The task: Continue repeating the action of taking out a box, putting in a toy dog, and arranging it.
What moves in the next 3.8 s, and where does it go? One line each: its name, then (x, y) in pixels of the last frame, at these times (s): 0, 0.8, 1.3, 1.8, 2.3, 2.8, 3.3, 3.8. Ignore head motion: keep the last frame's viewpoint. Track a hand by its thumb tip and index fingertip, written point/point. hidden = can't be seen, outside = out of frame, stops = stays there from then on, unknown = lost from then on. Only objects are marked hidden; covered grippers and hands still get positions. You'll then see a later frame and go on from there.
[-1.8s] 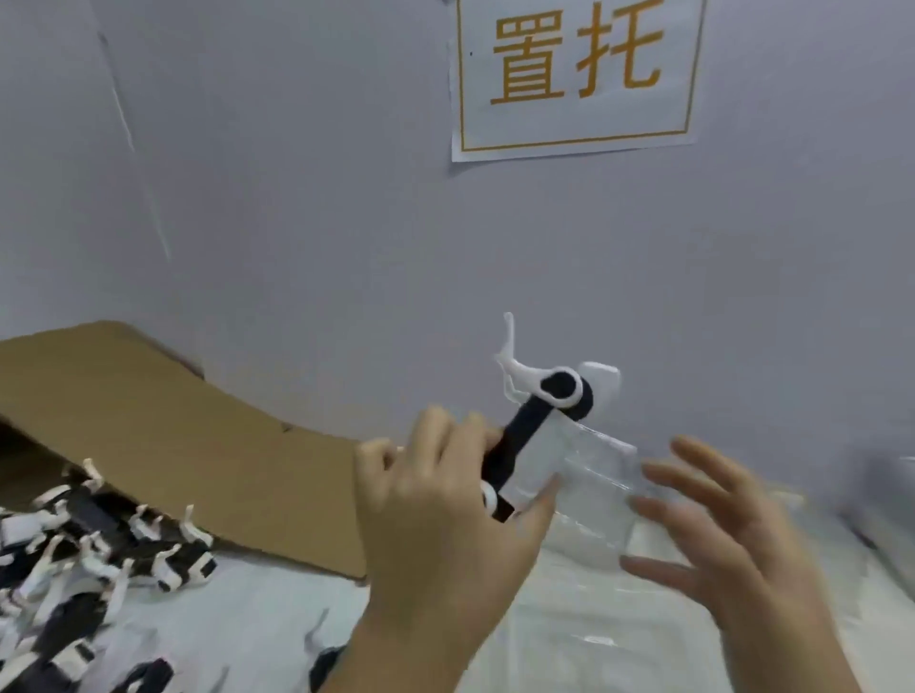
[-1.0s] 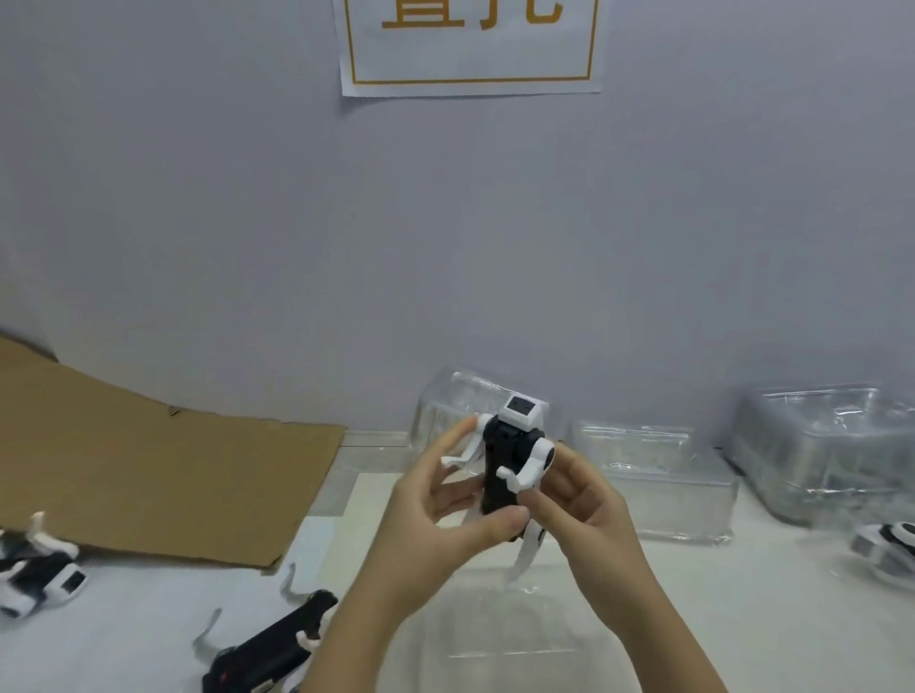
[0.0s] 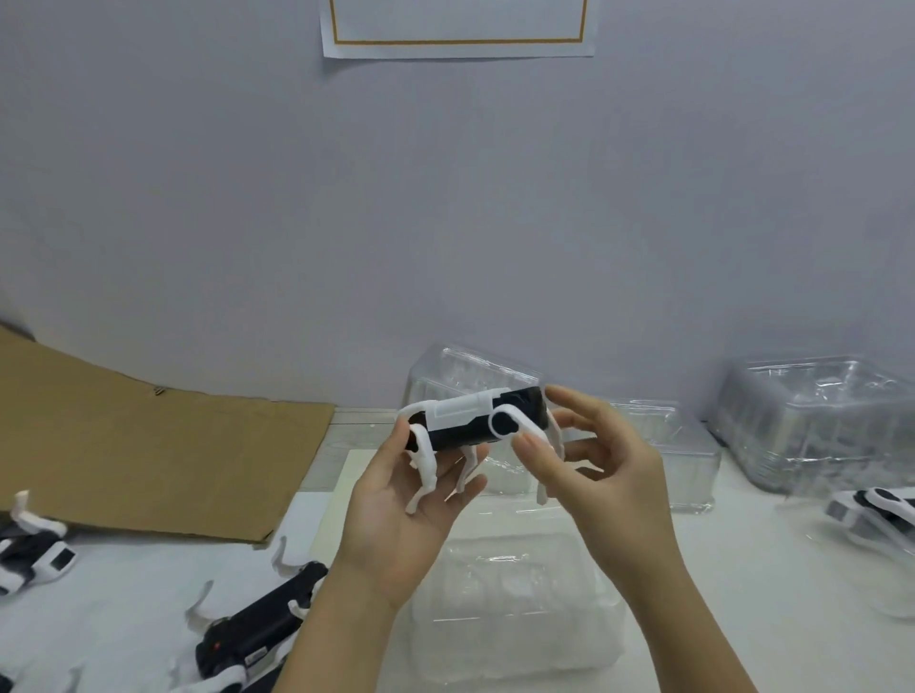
black and white toy robot dog: (476, 420) (542, 462) (506, 551) (499, 573) (510, 605) (525, 521) (597, 502) (535, 549)
clear plastic tray: (515, 603) (515, 603) (515, 603) (518, 661) (508, 633) (519, 524) (625, 510) (580, 586)
left hand: (412, 423)/(453, 412) (492, 456)/(489, 404) (498, 583)/(421, 497) (493, 585)/(423, 500) (446, 521)/(394, 490) (476, 475)/(411, 404) (501, 493)/(487, 424) (533, 527)/(522, 474)
right hand: (516, 443)/(542, 383) (527, 469)/(531, 418) (533, 520)/(505, 490) (525, 533)/(499, 512) (562, 509)/(580, 510) (551, 481)/(599, 419) (570, 487)/(504, 508) (508, 509)/(451, 549)

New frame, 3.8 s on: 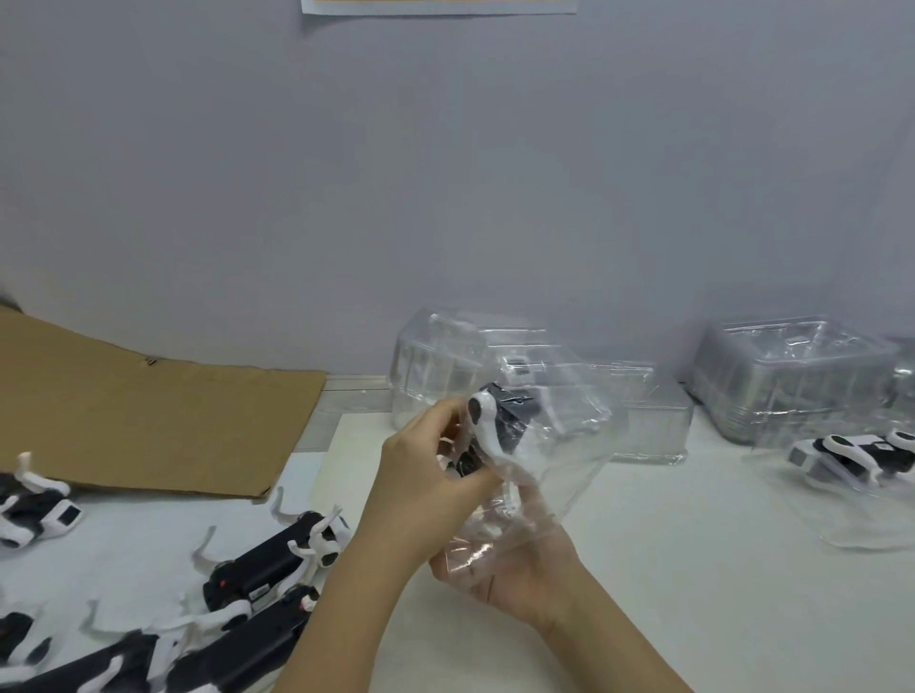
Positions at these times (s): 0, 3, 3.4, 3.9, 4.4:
black and white toy robot dog: (493, 436) hidden outside outside hidden
clear plastic tray: (526, 454) hidden outside outside hidden
clear plastic tray: hidden hidden hidden (592, 462) (563, 484)
short stack of clear plastic trays: (640, 414) (640, 414) (640, 414) (596, 450) (570, 466)

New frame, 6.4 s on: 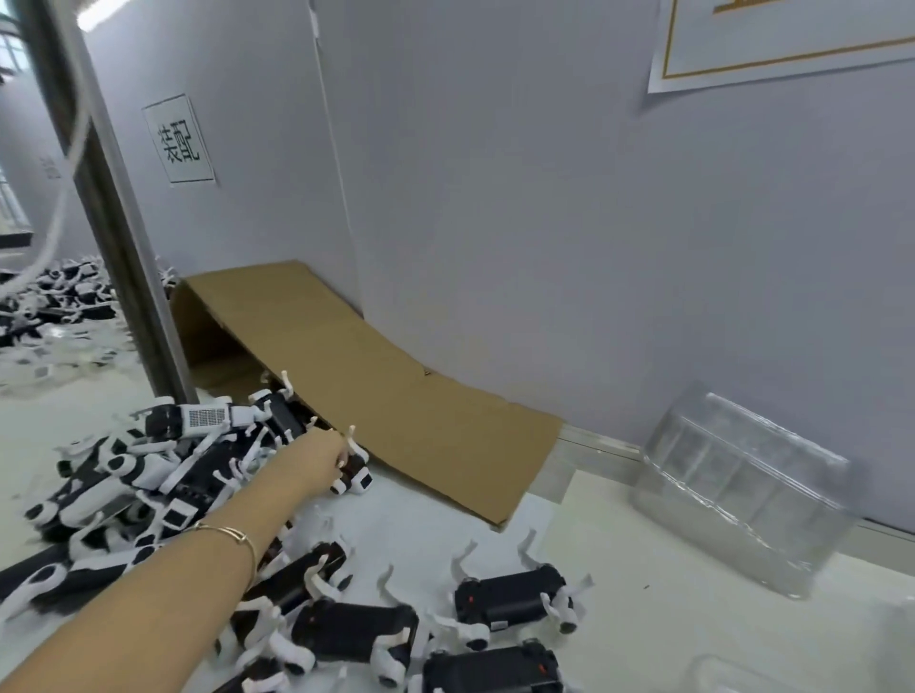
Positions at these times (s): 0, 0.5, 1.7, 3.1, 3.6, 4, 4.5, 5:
black and white toy robot dog: hidden hidden (884, 554) outside outside outside (826, 638) (861, 652)
clear plastic tray: (758, 677) (758, 677) (758, 677) (758, 677) outside outside (851, 674) (884, 686)

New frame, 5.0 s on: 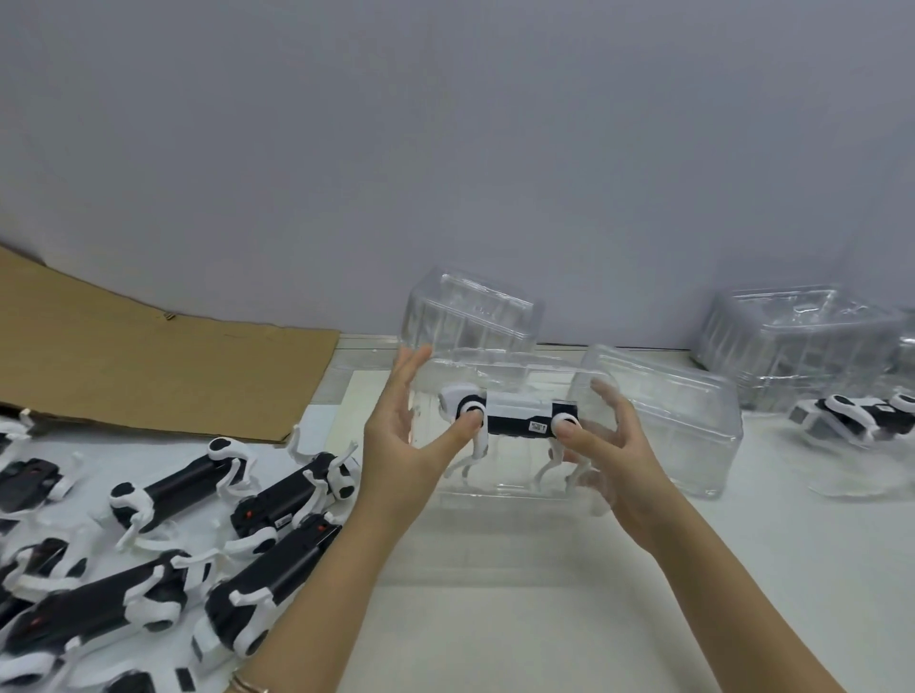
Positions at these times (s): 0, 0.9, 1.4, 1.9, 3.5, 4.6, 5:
black and white toy robot dog: (515, 416) (507, 428) (496, 422) (524, 414) (632, 550) outside outside
clear plastic tray: (512, 426) (531, 435) (528, 435) (530, 396) (660, 534) outside outside
left hand: (479, 417)/(437, 344) (520, 456)/(510, 415) (522, 438)/(503, 416) (483, 410)/(436, 337) (548, 499)/(551, 465) outside (536, 413)/(530, 377)
right hand: (554, 434)/(581, 375) (523, 431)/(471, 471) (520, 435)/(458, 465) (553, 448)/(658, 379) (705, 500)/(759, 430) unknown

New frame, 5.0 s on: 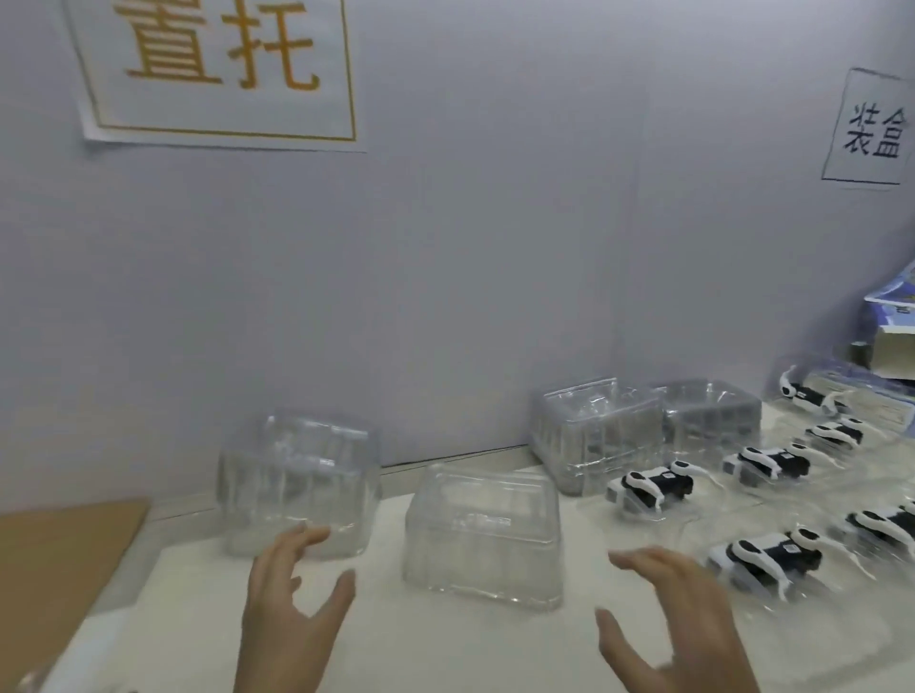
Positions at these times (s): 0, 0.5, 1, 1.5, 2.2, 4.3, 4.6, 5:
black and white toy robot dog: hidden hidden hidden hidden hidden hidden (235, 526) (335, 546)
clear plastic tray: hidden (396, 572) (268, 621) (287, 613) (313, 632) outside stops
short stack of clear plastic trays: (483, 534) (409, 554) (309, 590) (326, 581) (441, 526) (462, 508) stops
left hand: (356, 570)/(338, 534) (269, 610)/(269, 609) (188, 563)/(224, 568) (219, 569)/(247, 576) (219, 617)/(248, 615) unknown
right hand: (607, 585)/(616, 553) (340, 554)/(343, 500) (299, 558)/(311, 488) (317, 548)/(331, 474) (392, 553)/(448, 416) unknown

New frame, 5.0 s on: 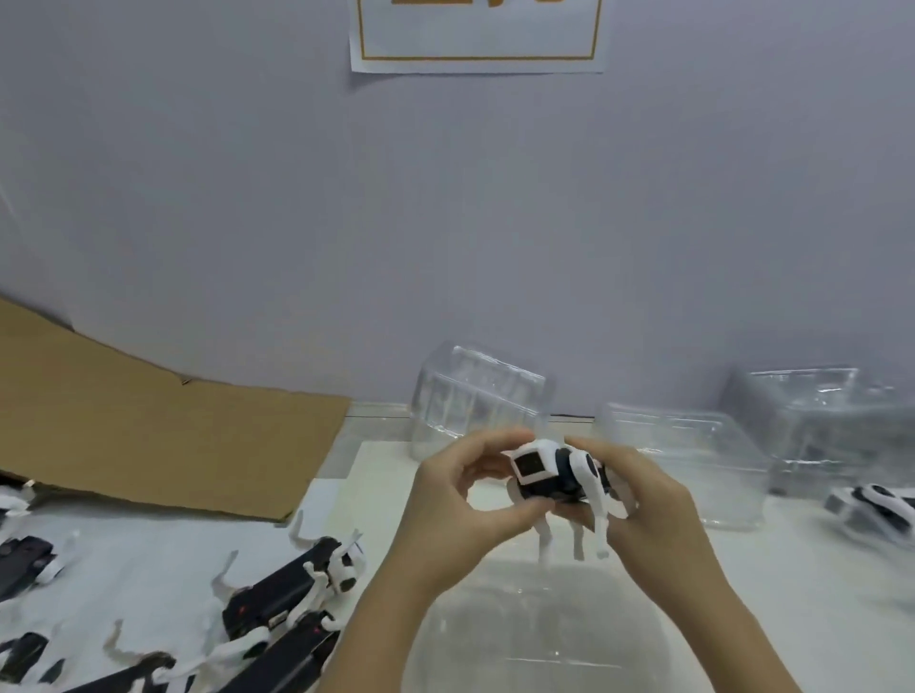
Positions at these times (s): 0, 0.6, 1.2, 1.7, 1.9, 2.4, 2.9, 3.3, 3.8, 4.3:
black and white toy robot dog: (560, 474) (540, 478) (503, 461) (572, 465) (548, 543) (536, 579) (539, 584) (520, 499) (554, 473) (538, 489)
clear plastic tray: (540, 636) (540, 636) (540, 636) (540, 636) (540, 636) (546, 649) (537, 634) (521, 517) (564, 493) (583, 540)
left hand: (556, 510)/(539, 433) (512, 454)/(509, 487) (479, 448)/(472, 452) (540, 634)/(469, 441) outside/(455, 508) (515, 666)/(463, 544) (484, 520)/(442, 489) (499, 502)/(436, 424) (451, 452)/(443, 395) (555, 541)/(538, 465)
right hand: (553, 511)/(563, 449) (527, 516)/(568, 394) (537, 515)/(578, 391) (567, 495)/(576, 408) (554, 548)/(523, 502) (531, 577)/(503, 538) (598, 533)/(594, 547) (546, 502)/(597, 440) (587, 495)/(556, 486) (517, 522)/(467, 537)

